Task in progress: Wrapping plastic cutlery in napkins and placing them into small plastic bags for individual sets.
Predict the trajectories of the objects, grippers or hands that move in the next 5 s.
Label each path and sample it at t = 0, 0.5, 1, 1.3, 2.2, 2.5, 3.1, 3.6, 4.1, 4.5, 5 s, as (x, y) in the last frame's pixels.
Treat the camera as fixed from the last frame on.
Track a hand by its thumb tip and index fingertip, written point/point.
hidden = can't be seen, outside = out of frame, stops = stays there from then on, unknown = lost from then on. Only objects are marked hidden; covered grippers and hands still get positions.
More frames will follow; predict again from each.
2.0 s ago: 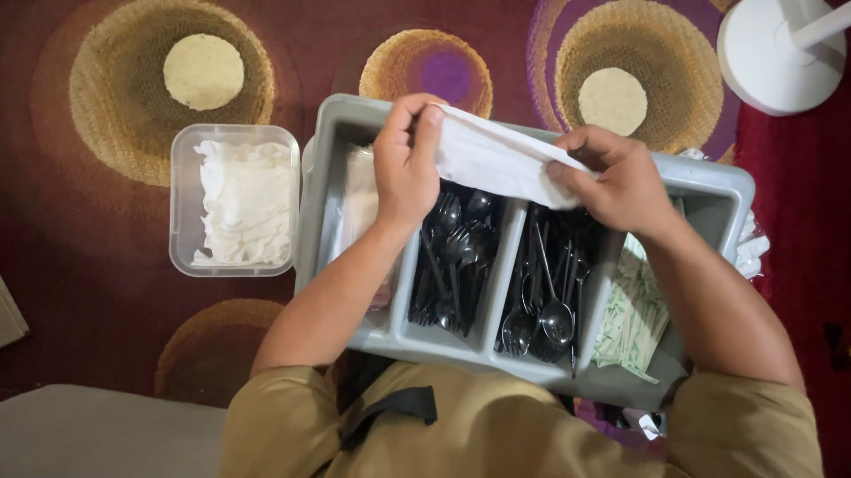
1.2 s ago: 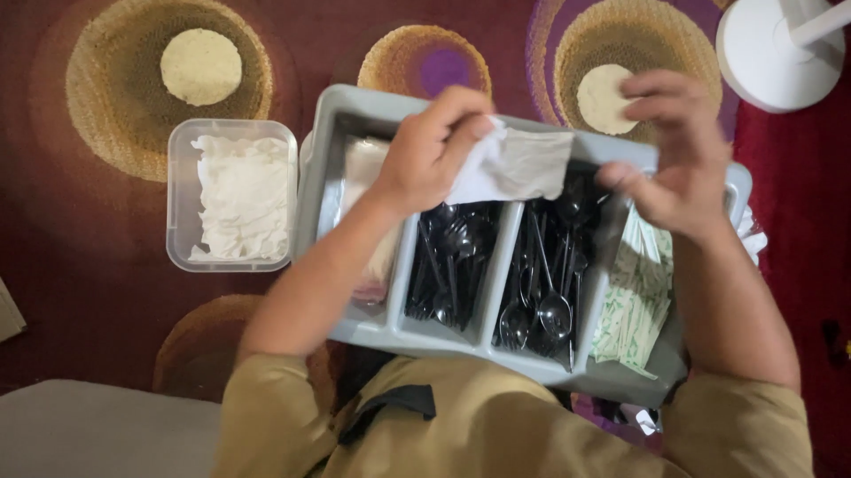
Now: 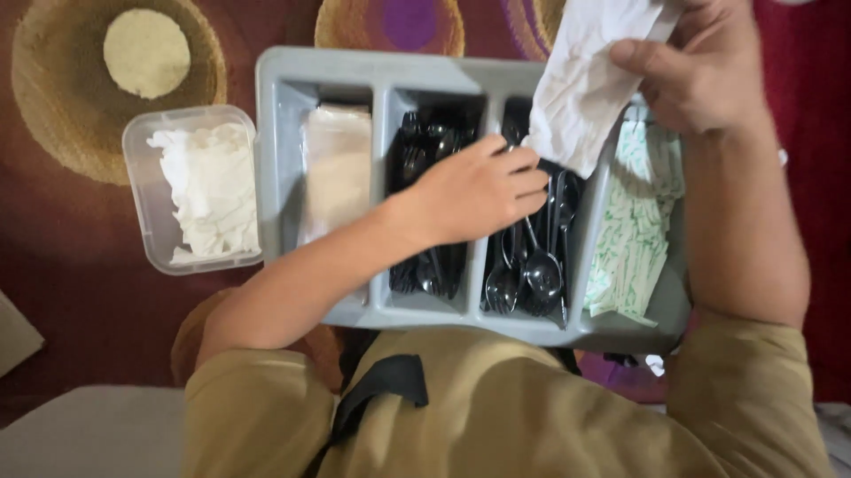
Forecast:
white paper napkin: (592, 73) (585, 68) (583, 70) (582, 68) (582, 64) (569, 54) (546, 77) (522, 90) (516, 89) (491, 86) (488, 84)
black plastic spork: hidden hidden hidden hidden (508, 231) (555, 70) (547, 107) (522, 116) (506, 127) (479, 132) (485, 128)
left hand: (524, 187)/(524, 198) (525, 180)/(530, 193) (523, 192)/(515, 206) (519, 187)/(517, 200) (490, 180)/(505, 191) (506, 149)/(511, 121) (509, 150)/(477, 79) (511, 157)/(503, 145) (503, 155)/(493, 141) (491, 131)/(477, 126) (496, 139)/(477, 125)
right hand: (614, 52)/(623, 8) (613, 45)/outside (610, 45)/outside (609, 43)/outside (612, 44)/outside (641, 34)/outside (558, 65)/outside (527, 81)/(558, 10) (531, 136)/(525, 79) (503, 166)/(486, 111) (498, 177)/(485, 90)

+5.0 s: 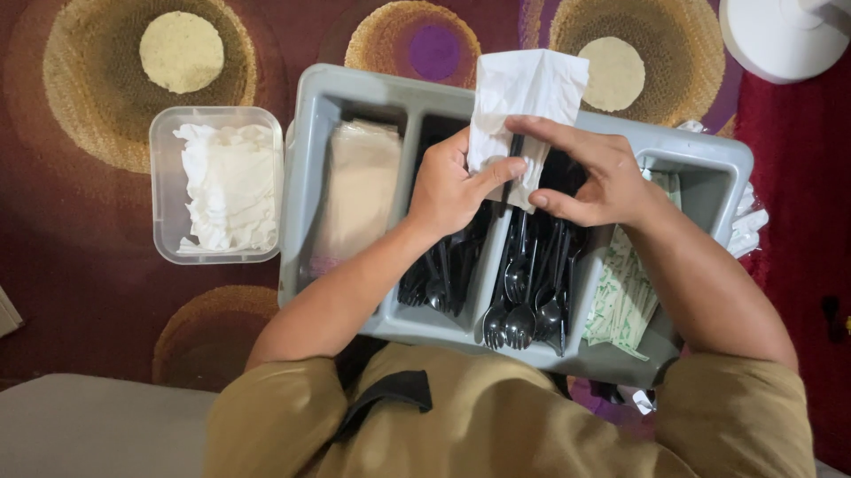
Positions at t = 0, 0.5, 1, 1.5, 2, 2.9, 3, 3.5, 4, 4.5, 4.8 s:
white paper napkin: (523, 113) (510, 127) (506, 142) (512, 149) (513, 156) (500, 162) (499, 160) (528, 111) (531, 111) (535, 113) (542, 101)
black plastic spork: (515, 151) (502, 164) (493, 178) (496, 184) (494, 188) (499, 191) (498, 189) (511, 138) hidden hidden hidden
left hand: (524, 163)/(505, 149) (480, 113)/(478, 102) (490, 128)/(496, 118) (495, 133)/(502, 122) (496, 135)/(506, 129) (496, 137)/(500, 112) (498, 138)/(497, 109) (488, 141)/(495, 128) (507, 164)/(503, 150) (509, 165)/(504, 148) (510, 161)/(511, 153)
right hand: (524, 197)/(521, 117) (516, 209)/(502, 145) (515, 213)/(496, 163) (553, 140)/(568, 58) (548, 140)/(539, 120) (525, 159)/(505, 134) (519, 161)/(503, 130) (540, 124)/(544, 84) (533, 132)/(551, 77) (535, 132)/(554, 71) (548, 123)/(564, 60)

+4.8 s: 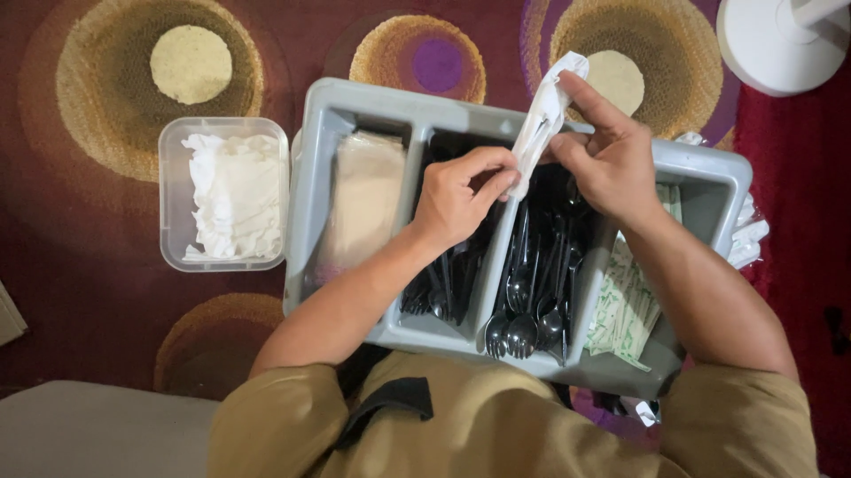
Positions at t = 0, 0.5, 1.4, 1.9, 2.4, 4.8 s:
white paper napkin: (544, 117) (551, 112) (549, 108) (556, 104) (558, 94) (700, 96)
left hand: (513, 174)/(514, 167) (523, 188)/(521, 167) (510, 166)/(508, 169) (508, 171)/(522, 169) (516, 171)/(519, 177) (640, 234)/(638, 245)
right hand: (550, 138)/(565, 78) (527, 156)/(573, 69) (529, 150)/(575, 66) (532, 155)/(590, 61) (528, 152)/(597, 58) (719, 78)/(723, 99)

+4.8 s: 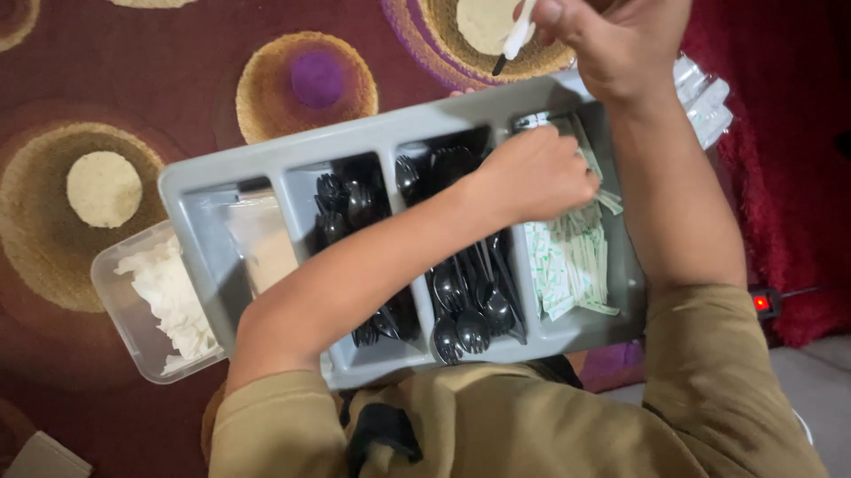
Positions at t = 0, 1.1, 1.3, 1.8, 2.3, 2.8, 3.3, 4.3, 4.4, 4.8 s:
white paper napkin: (521, 24) (401, 59) (390, 68) (386, 79) (384, 81) (433, 45) (470, 23) (417, 45) (406, 51) (409, 50)
green-and-white toothpick packet: hidden (396, 114) (387, 126) (388, 130) (390, 132) (435, 94) (470, 49) (422, 87) (413, 94) (414, 94)
left hand: (559, 177)/(561, 188) (377, 161)/(376, 138) (374, 158)/(381, 148) (384, 158)/(388, 153) (392, 162)/(389, 163) (240, 226)/(241, 221) (267, 274)/(256, 264) (278, 269)/(286, 268) (275, 270)/(284, 271) (262, 267)/(261, 254)
right hand: outside/(548, 15) (406, 130)/outside (394, 141)/(393, 20) (396, 149)/(387, 38) (397, 140)/(394, 40) (436, 83)/(435, 2) (472, 33)/(483, 62) (421, 77)/(410, 1) (414, 81)/(398, 5) (415, 79)/(401, 0)

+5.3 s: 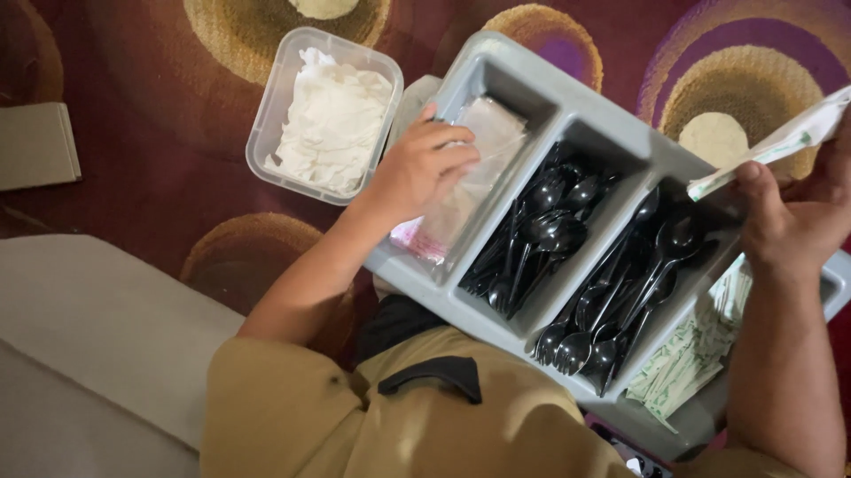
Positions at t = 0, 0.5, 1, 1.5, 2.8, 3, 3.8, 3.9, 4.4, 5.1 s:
white paper napkin: (785, 137) (776, 156) (699, 181) (706, 177) (690, 176) (709, 172) (731, 162) (734, 157) (627, 202) (622, 201)
green-and-white toothpick packet: (739, 167) (717, 200) (661, 221) (665, 217) (656, 212) (668, 208) (682, 200) (690, 199) (623, 247) (620, 242)
small clear plastic bag: (459, 173) (618, 115) (651, 132) (642, 145) (643, 135) (659, 122) (628, 134) (610, 115) (587, 95) (603, 102)
left hand: (469, 164)/(470, 164) (599, 101)/(601, 35) (626, 175)/(621, 102) (615, 162)/(609, 80) (636, 198)/(644, 107) (645, 191)/(618, 113) (631, 180)/(634, 185) (618, 150)/(622, 152) (599, 121)/(589, 101) (618, 141)/(607, 123)
right hand: (754, 159)/(833, 105) (726, 195)/(848, 120) (664, 230)/(754, 146) (667, 220)/(769, 138) (655, 220)/(740, 143) (668, 212)/(775, 144) (677, 205)/(792, 139) (687, 204)/(794, 131) (623, 250)/(642, 168) (617, 246)/(628, 172)

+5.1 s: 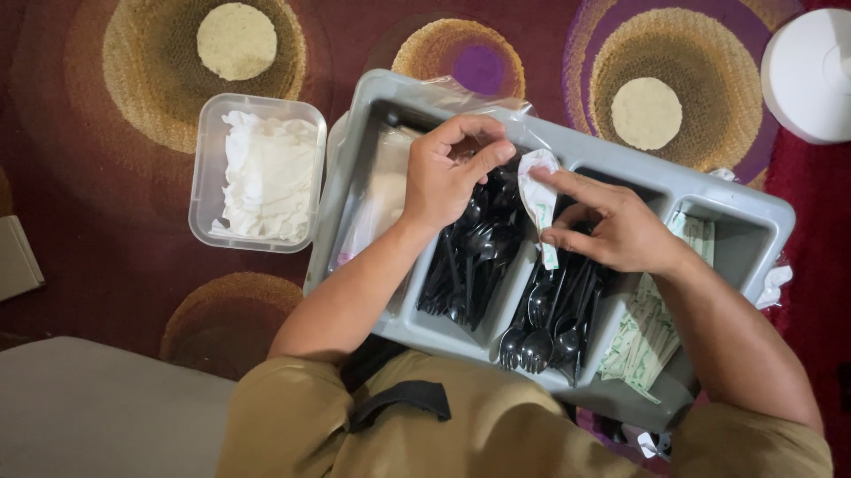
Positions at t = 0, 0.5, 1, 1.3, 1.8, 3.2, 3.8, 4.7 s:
white paper napkin: (539, 197) (539, 198) (540, 197) (549, 189) (541, 198) (535, 188) (507, 147) (502, 145)
green-and-white toothpick packet: (547, 236) (548, 236) (548, 234) (554, 226) (550, 231) (547, 230) (540, 175) (535, 175)
small clear plastic bag: (489, 113) (499, 137) (500, 147) (505, 146) (500, 146) (500, 150) (459, 121) (485, 137)
left hand: (512, 145)/(500, 130) (519, 155)/(511, 136) (527, 171)/(524, 147) (523, 177)/(528, 154) (523, 169)/(526, 164) (550, 209)/(538, 187) (531, 162)/(506, 170) (542, 173)/(528, 173)
right hand: (547, 240)/(536, 169) (548, 238)/(537, 177) (549, 235)/(539, 177) (560, 230)/(561, 150) (553, 232)/(549, 149) (552, 229)/(568, 136) (560, 204)/(557, 199) (553, 213)/(553, 203)

